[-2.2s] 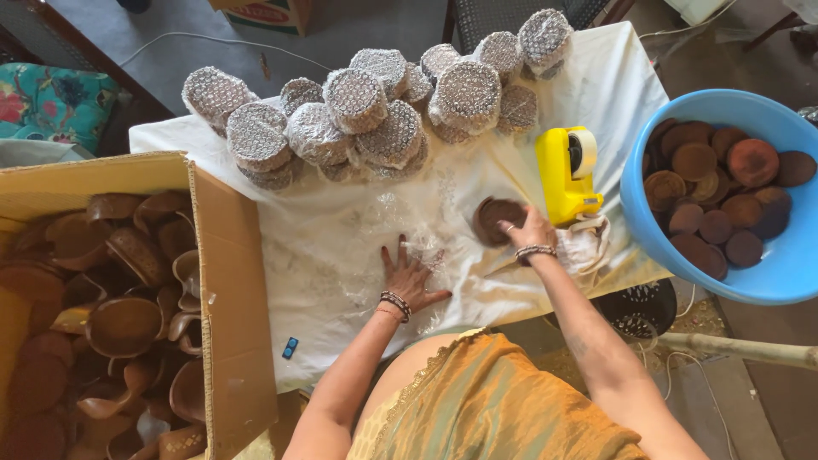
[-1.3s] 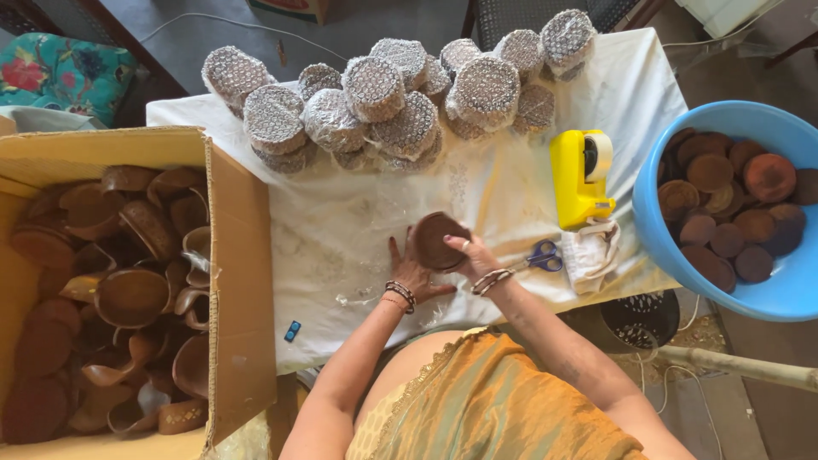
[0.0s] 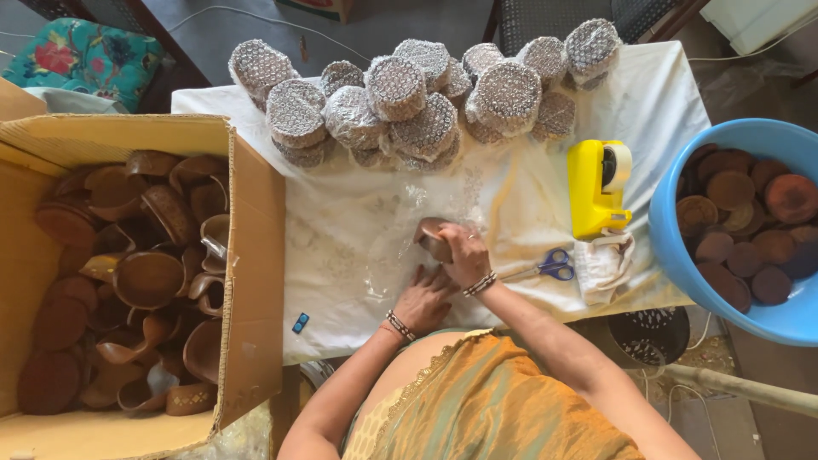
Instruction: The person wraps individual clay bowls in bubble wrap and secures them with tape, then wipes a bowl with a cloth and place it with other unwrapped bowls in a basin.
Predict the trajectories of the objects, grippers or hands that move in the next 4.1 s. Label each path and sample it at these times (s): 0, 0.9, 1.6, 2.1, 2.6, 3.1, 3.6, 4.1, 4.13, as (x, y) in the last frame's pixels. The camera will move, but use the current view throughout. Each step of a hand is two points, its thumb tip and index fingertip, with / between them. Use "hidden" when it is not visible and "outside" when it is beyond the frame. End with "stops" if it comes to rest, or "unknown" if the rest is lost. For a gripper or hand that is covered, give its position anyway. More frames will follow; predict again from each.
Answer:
small brown clay bowl: (436, 238) (429, 255) stops
bubble wrap sheet: (422, 249) (429, 251) (432, 257) (439, 257) (431, 257) (432, 255) (430, 257) (438, 252) (438, 252)
left hand: (446, 308)/(457, 286) (423, 217)/(389, 187) (440, 272)/(441, 247) (442, 275)/(444, 249) (446, 285)/(445, 253) (442, 293)/(435, 287) (439, 285)/(435, 284) (430, 239)/(429, 242) (430, 238)/(429, 240)
right hand: (442, 257)/(443, 233) (437, 285)/(425, 260) (448, 279)/(452, 248) (505, 265)/(505, 262) (452, 265)/(440, 239) (459, 275)/(440, 255) (464, 272)/(438, 254) (461, 278)/(447, 261) (460, 278)/(447, 261)

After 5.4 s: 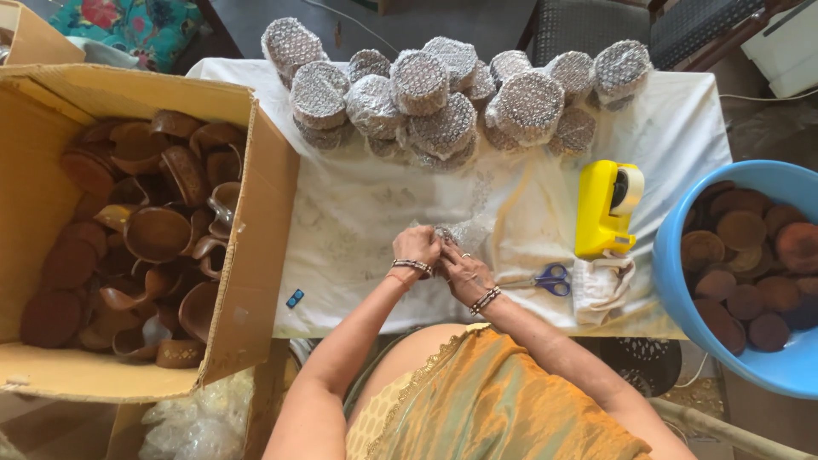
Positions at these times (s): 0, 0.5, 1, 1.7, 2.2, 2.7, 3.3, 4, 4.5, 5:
small brown clay bowl: (437, 249) (434, 250) (430, 248) (429, 247) (430, 247) (423, 246) (426, 247) (433, 249) (443, 235) (442, 233)
bubble wrap sheet: (445, 243) (440, 244) (442, 246) (435, 244) (434, 243) (423, 244) (426, 247) (433, 248) (443, 234) (442, 232)
left hand: (436, 237)/(431, 240) (433, 250)/(433, 242) (432, 248)/(434, 244) (433, 250)/(425, 233) (425, 255)/(420, 241) (422, 254)/(397, 213) (421, 252)/(425, 246) (426, 256)/(428, 249) (435, 239)/(442, 224) (434, 261)/(442, 234)
right hand: (445, 271)/(435, 252) (442, 264)/(442, 255) (468, 226)/(503, 220) (444, 246)/(443, 238) (440, 271)/(429, 253) (436, 256)/(436, 226) (438, 249)/(431, 242) (441, 257)/(436, 242) (452, 237)/(450, 222) (450, 236)/(447, 224)

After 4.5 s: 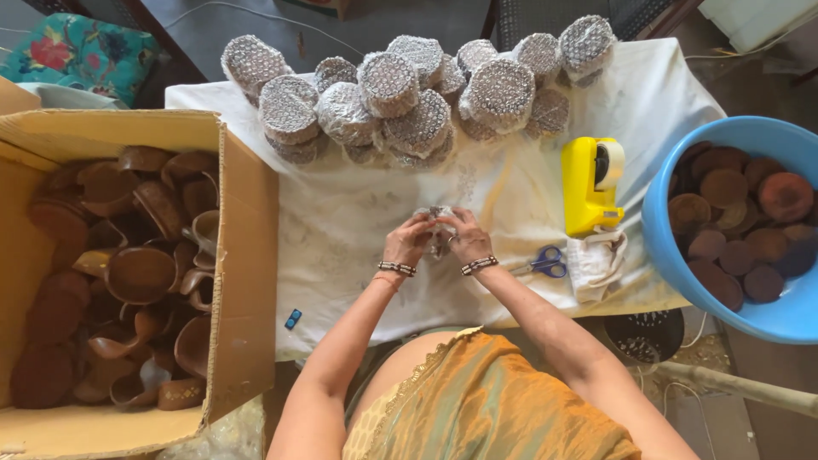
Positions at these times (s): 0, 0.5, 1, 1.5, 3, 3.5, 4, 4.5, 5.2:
strip of clear tape: hidden hidden hidden hidden (602, 180) (608, 192) (602, 220) (607, 225) (578, 200)
left hand: (429, 234)/(433, 220) (430, 257)/(434, 229) (430, 247)/(435, 234) (428, 240)/(433, 229) (432, 233)/(437, 222) (430, 234)/(435, 223) (429, 231)/(435, 221) (430, 231)/(436, 221) (437, 238)/(443, 226)
right hand: (445, 231)/(441, 216) (443, 230)/(438, 218) (448, 249)/(439, 216) (447, 245)/(434, 216) (606, 181)/(609, 189) (619, 194)/(613, 199) (606, 231)/(601, 241) (618, 239)/(617, 240) (583, 188)/(592, 179)

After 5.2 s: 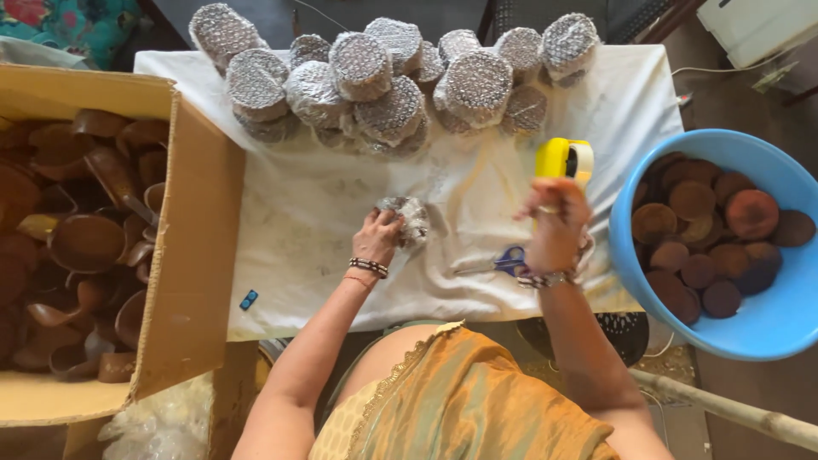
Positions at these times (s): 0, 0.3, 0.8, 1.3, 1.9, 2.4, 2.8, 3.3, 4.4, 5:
strip of clear tape: (527, 204) (409, 172) (408, 210) (416, 229) (405, 191) (406, 210) (414, 218) (419, 232) (407, 224) (404, 224)
right hand: (533, 193)/(542, 185) (416, 161)/(413, 169) (409, 200)/(410, 207) (423, 234)/(423, 240) (409, 184)/(406, 189) (409, 206)/(406, 203) (417, 221)/(413, 218) (425, 232)/(421, 229) (414, 223)/(412, 223) (411, 229)/(411, 231)

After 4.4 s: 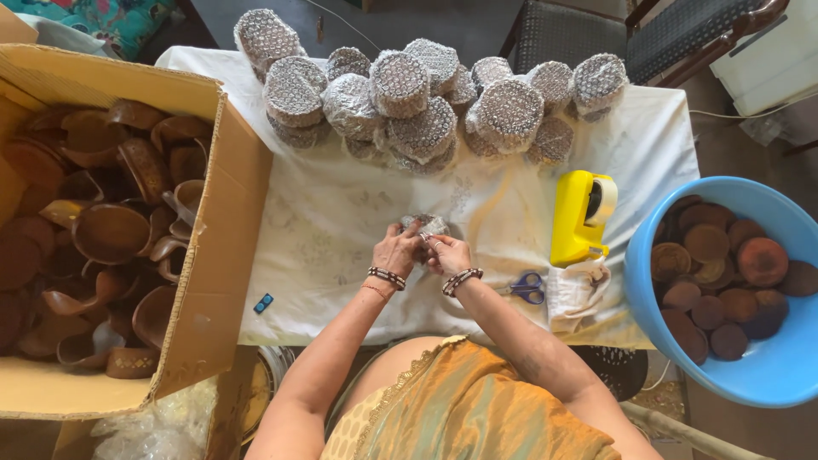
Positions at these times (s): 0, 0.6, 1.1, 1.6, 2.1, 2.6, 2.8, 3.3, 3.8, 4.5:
small brown clay bowl: (424, 238) (424, 236) (427, 236) (427, 238) (426, 241) (425, 242) (426, 240) (425, 242) (422, 232) (366, 212)
bubble wrap sheet: (426, 235) (426, 235) (429, 234) (428, 237) (427, 240) (427, 240) (427, 240) (427, 242) (423, 232) (366, 212)
strip of clear tape: (424, 238) (422, 237) (427, 244) (426, 248) (427, 254) (431, 257) (432, 258) hidden hidden hidden
left hand: (412, 250)/(419, 246) (416, 242)/(420, 229) (419, 244)/(414, 225) (414, 244)/(413, 228) (414, 250)/(412, 231) (413, 250)/(416, 239) (414, 247)/(415, 242) (430, 279)/(422, 229) (429, 259)/(415, 224) (336, 211)/(352, 222)
right hand: (431, 237)/(429, 238) (428, 243)/(427, 245) (427, 246)/(427, 254) (424, 248)/(429, 262) (426, 260)/(442, 274) (428, 263)/(450, 255) (430, 262)/(450, 253) (456, 257)/(456, 253) (467, 257)/(463, 259) (471, 258)/(467, 262)

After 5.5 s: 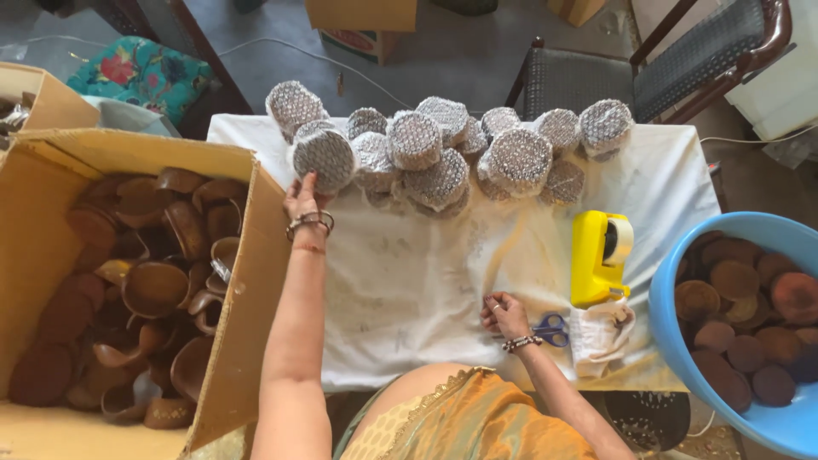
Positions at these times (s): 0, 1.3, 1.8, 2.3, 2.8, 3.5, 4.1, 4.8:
small brown clay bowl: (322, 161) (322, 139) (322, 139) (322, 139) (322, 139) (322, 139) (322, 139) hidden
bubble wrap sheet: (322, 161) (322, 139) (322, 139) (322, 139) (322, 139) (322, 139) (322, 139) hidden
off-white cloth: (601, 335) (601, 335) (613, 327) (618, 325) (513, 303) (449, 304) (455, 304) (448, 309)
wide glossy brown clay bowl: (155, 289) (155, 289) (155, 289) (155, 289) (155, 289) (155, 289) (183, 245) (277, 192)
left hand: (313, 173)/(305, 173) (394, 288)/(380, 260) (407, 295)/(389, 268) (477, 397)/(486, 395) (431, 397)/(445, 385) (362, 381)/(354, 372) (192, 240)/(175, 228) (284, 232)/(290, 221)
right hand: (488, 297)/(485, 300) (497, 299)/(495, 302) (591, 336)/(597, 320) (601, 333)/(602, 325) (509, 317)/(510, 310) (439, 316)/(438, 310) (443, 314)/(446, 306) (436, 315)/(440, 308)

